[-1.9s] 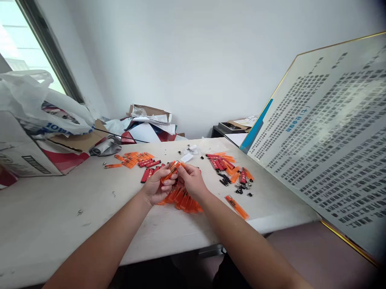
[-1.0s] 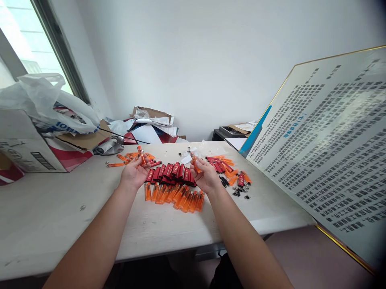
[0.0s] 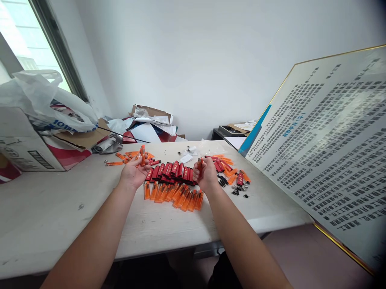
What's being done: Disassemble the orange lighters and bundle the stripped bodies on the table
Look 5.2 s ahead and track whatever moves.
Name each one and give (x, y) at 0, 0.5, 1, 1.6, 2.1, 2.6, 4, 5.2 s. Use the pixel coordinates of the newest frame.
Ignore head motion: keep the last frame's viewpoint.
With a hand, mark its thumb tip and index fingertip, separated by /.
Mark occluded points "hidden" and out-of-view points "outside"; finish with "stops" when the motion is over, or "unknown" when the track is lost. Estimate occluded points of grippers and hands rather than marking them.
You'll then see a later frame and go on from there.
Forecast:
orange lighter: (200, 166) (202, 166) (192, 164) (185, 166) (178, 168) (196, 161) (196, 165) (173, 173)
orange lighter: (142, 155) (143, 155) (143, 155) (145, 156) (158, 159) (163, 160) (148, 164) (152, 167)
left hand: (143, 158)/(143, 154) (143, 158)/(143, 155) (143, 158)/(143, 154) (147, 158)/(145, 155) (161, 163)/(161, 156) (167, 162)/(168, 166) (145, 153)/(151, 162) (153, 173)/(151, 166)
right hand: (201, 158)/(198, 166) (206, 158)/(200, 165) (188, 170)/(189, 158) (170, 187)/(169, 190) (172, 169)/(172, 173) (189, 160)/(189, 163) (204, 155)/(192, 165) (171, 179)/(171, 171)

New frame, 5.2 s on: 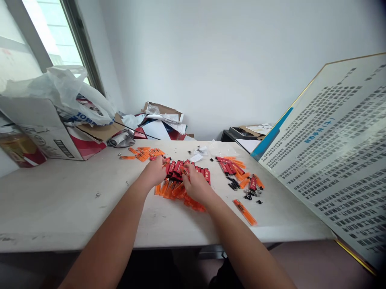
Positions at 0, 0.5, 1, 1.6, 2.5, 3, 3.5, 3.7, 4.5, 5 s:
orange lighter: hidden hidden hidden hidden hidden (170, 143) (175, 166) (155, 158) (145, 156) (144, 156)
orange lighter: hidden hidden hidden hidden hidden (176, 143) (204, 162) (209, 159) (213, 163) (214, 163)
left hand: (165, 169)/(164, 162) (165, 180)/(163, 176) (165, 182)/(168, 178) (156, 150)/(153, 151) (167, 150)/(164, 148) (181, 147)/(175, 140) (186, 167)/(180, 161) (166, 154)/(162, 158) (155, 152)/(153, 157) (153, 153)/(152, 157)
right hand: (183, 176)/(182, 169) (171, 185)/(172, 185) (169, 192)/(170, 186) (184, 175)/(186, 181) (182, 179)/(184, 183) (190, 165)/(188, 168) (198, 160)/(196, 166) (205, 156)/(202, 158) (213, 158)/(211, 165) (215, 158)/(210, 164)

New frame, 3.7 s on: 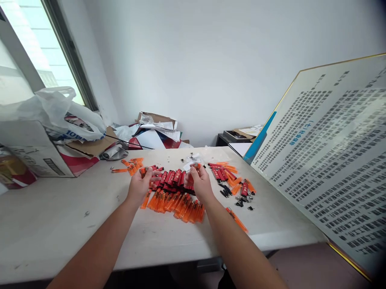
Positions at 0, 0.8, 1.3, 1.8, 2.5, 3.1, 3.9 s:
orange lighter: (144, 171) (135, 170) (134, 170) (142, 178) (144, 178) stops
left hand: (154, 167)/(151, 170) (145, 165)/(143, 170) (143, 166)/(142, 170) (143, 166)/(152, 172) (145, 168)/(153, 172) (147, 170)/(150, 175) (143, 165)/(153, 168)
right hand: (192, 166)/(190, 168) (202, 167)/(200, 174) (204, 167)/(199, 174) (205, 165)/(197, 173) stops

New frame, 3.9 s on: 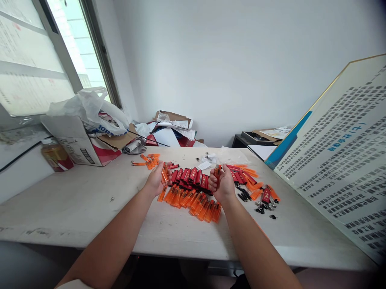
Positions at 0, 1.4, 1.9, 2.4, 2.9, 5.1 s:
left hand: (162, 161)/(170, 164) (164, 165)/(169, 174) (174, 170)/(170, 171) (168, 183)/(166, 183) (169, 182)/(167, 185) unknown
right hand: (223, 163)/(213, 172) (221, 164)/(213, 172) (214, 167)/(208, 172) (188, 184)/(188, 178) (171, 191)/(173, 188) (174, 178)/(175, 184)

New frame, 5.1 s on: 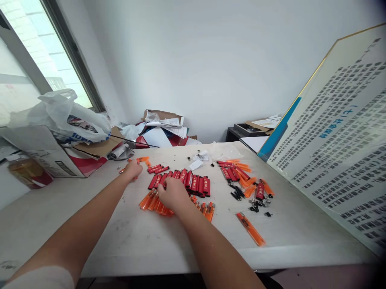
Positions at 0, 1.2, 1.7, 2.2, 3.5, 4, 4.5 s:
orange lighter: hidden (149, 177) (139, 174) (143, 170) stops
orange lighter: hidden (159, 175) (171, 167) (174, 177) hidden hidden hidden
right hand: (160, 184)/(163, 190) (155, 180)/(161, 183) (166, 170)/(169, 168) (172, 164)/(178, 179) unknown

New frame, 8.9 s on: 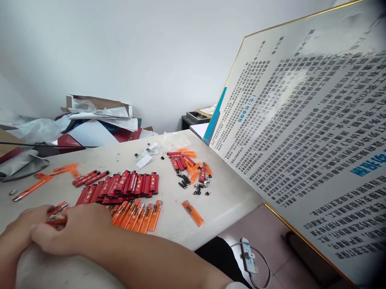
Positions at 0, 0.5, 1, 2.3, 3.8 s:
orange lighter: hidden hidden (54, 204) (18, 198) outside

